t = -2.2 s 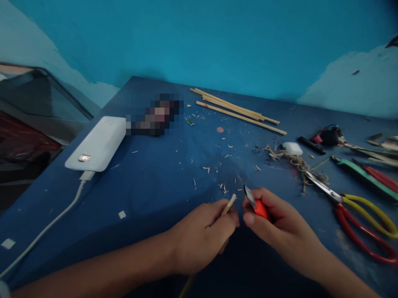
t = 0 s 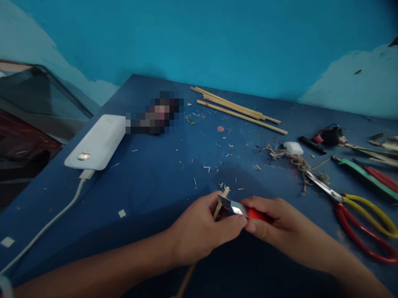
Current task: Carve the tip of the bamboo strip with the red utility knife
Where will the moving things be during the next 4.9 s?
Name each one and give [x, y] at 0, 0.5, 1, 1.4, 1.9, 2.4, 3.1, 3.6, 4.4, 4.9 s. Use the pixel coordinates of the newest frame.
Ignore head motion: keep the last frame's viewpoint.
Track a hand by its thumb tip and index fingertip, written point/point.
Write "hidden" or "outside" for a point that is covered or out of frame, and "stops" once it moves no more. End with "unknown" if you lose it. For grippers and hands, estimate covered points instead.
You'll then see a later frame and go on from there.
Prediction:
red utility knife: [251, 214] [252, 213] [251, 211] [250, 209] [248, 209] [247, 207] [290, 180] [261, 191] [251, 216] [248, 211]
pointed bamboo strip with green back: [196, 257] [195, 256] [195, 257] [197, 257] [200, 257] [200, 257] [207, 262] [203, 260] [204, 263] [201, 259]
left hand: [244, 218]/[232, 219] [244, 217]/[233, 218] [243, 214]/[238, 214] [240, 208]/[237, 210] [236, 209]/[235, 210] [237, 204]/[235, 208] [242, 219]/[237, 235] [235, 212]/[228, 226] [237, 220]/[232, 222] [236, 208]/[232, 214]
right hand: [243, 222]/[249, 231] [244, 222]/[251, 231] [242, 220]/[254, 229] [241, 218]/[247, 225] [237, 216]/[244, 223] [236, 215]/[239, 218] [272, 173]/[262, 174] [254, 190]/[251, 199] [239, 221]/[249, 234] [236, 217]/[245, 226]

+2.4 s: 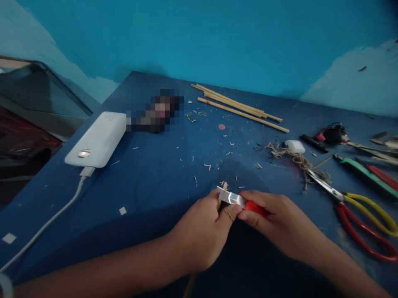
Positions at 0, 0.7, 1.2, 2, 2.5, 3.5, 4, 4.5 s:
red utility knife: [248, 205] [292, 179] [262, 189] [251, 214] [249, 210] [244, 205] [248, 209] [245, 205]
pointed bamboo strip with green back: [201, 254] [208, 260] [203, 258] [205, 261] [201, 256] [195, 252] [185, 251] [184, 259]
left hand: [238, 202]/[236, 206] [242, 217]/[238, 233] [236, 210]/[228, 224] [238, 218]/[233, 220] [237, 206]/[233, 212] [236, 198]/[234, 203] [235, 208]/[227, 217] [236, 209]/[224, 220]
right hand: [237, 213]/[240, 216] [274, 172]/[263, 172] [255, 189]/[251, 198] [240, 219]/[249, 232] [237, 215]/[245, 224] [234, 210]/[239, 217] [235, 213]/[239, 221] [238, 206]/[239, 217]

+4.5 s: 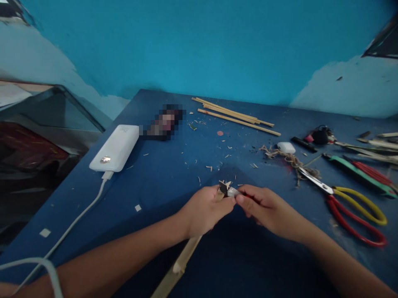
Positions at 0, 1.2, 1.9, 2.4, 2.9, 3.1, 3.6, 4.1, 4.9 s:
red utility knife: [243, 197] [241, 201] [238, 195] [239, 205] [242, 205] [242, 204] stops
pointed bamboo strip with green back: [193, 242] [195, 241] [197, 243] [199, 237] [198, 239] [199, 239] [205, 240] [204, 241] [208, 239]
left hand: [235, 200]/[226, 210] [237, 196]/[242, 210] [234, 197]/[232, 212] [237, 203]/[233, 209] [242, 204]/[247, 215] [240, 201]/[244, 209] [239, 193]/[238, 207] [245, 206]/[232, 204] [243, 198]/[245, 202]
right hand: [237, 197]/[239, 209] [236, 192]/[240, 208] [236, 184]/[235, 198] [234, 193]/[242, 214] [236, 193]/[245, 214] [236, 192]/[244, 213] [236, 188]/[240, 208] [236, 195]/[247, 217] [235, 190]/[242, 211]

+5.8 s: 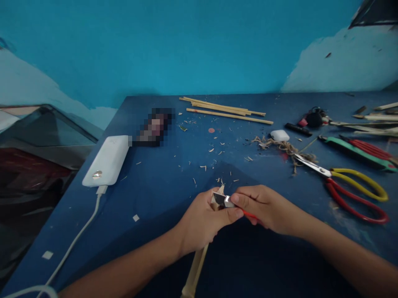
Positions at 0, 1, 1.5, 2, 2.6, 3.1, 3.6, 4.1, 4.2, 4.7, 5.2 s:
red utility knife: [239, 209] [240, 209] [238, 206] [236, 202] [244, 212] [242, 212] [247, 192] [246, 189] [246, 190] [255, 186] [252, 184]
pointed bamboo strip with green back: [203, 248] [205, 246] [204, 247] [205, 250] [201, 245] [204, 244] [201, 242] [205, 247] [205, 247] [209, 244] [203, 238]
left hand: [243, 210]/[228, 210] [244, 209]/[227, 211] [242, 208]/[239, 214] [239, 200]/[247, 209] [245, 217]/[229, 220] [250, 216]/[254, 229] [235, 204]/[228, 211] [242, 221]/[239, 224] [244, 224]/[241, 225] [238, 213]/[244, 219] [229, 203]/[236, 206]
right hand: [231, 197]/[245, 217] [230, 196]/[244, 216] [229, 193]/[242, 213] [231, 190]/[238, 209] [233, 196]/[249, 220] [231, 198]/[246, 222] [233, 196]/[241, 199] [229, 198]/[228, 187] [228, 199]/[229, 189] [237, 184]/[241, 175] [240, 186]/[233, 182]

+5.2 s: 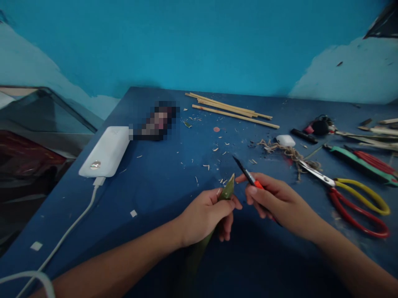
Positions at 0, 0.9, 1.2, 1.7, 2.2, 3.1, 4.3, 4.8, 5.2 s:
red utility knife: [258, 187] [247, 199] [246, 197] [251, 189] [245, 204] [244, 201] [243, 202] [242, 200] [240, 199]
left hand: [232, 206]/[239, 208] [238, 198]/[236, 203] [233, 198]/[233, 209] [226, 204]/[232, 205] [237, 203]/[233, 206] [233, 196]/[230, 206] [237, 201]/[233, 208] [233, 194]/[231, 204] [230, 190]/[229, 202]
right hand: [245, 188]/[237, 184] [240, 206]/[245, 214] [238, 204]/[243, 213] [244, 194]/[244, 203] [238, 212]/[245, 220] [236, 207]/[245, 213] [236, 209]/[245, 217] [235, 207]/[243, 215] [232, 203]/[235, 208]

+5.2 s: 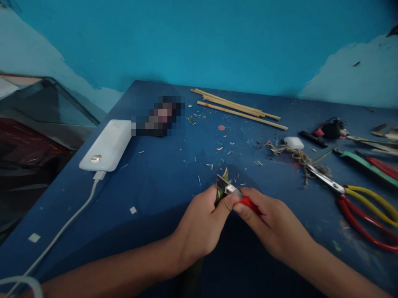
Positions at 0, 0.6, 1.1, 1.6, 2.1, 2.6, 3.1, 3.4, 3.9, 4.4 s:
red utility knife: [245, 201] [247, 195] [253, 188] [253, 189] [255, 188] [255, 188] [256, 189] [262, 185] [259, 180] [274, 172]
pointed bamboo strip with green back: [202, 241] [202, 241] [203, 240] [205, 240] [206, 240] [208, 240] [212, 241] [212, 242] [201, 236] [199, 233]
left hand: [236, 191]/[233, 204] [235, 192]/[235, 201] [235, 192]/[232, 206] [220, 180]/[237, 199] [218, 181]/[235, 201] [223, 182]/[235, 203] [232, 187]/[231, 203] [232, 187]/[228, 202] [215, 173]/[221, 192] [211, 173]/[220, 191]
right hand: [236, 205]/[239, 210] [239, 199]/[239, 203] [245, 191]/[244, 195] [245, 192]/[245, 198] [247, 189]/[245, 195] [247, 190]/[245, 196] [247, 191]/[248, 199] [255, 185]/[253, 191] [251, 182]/[250, 177] [264, 169]/[265, 162]

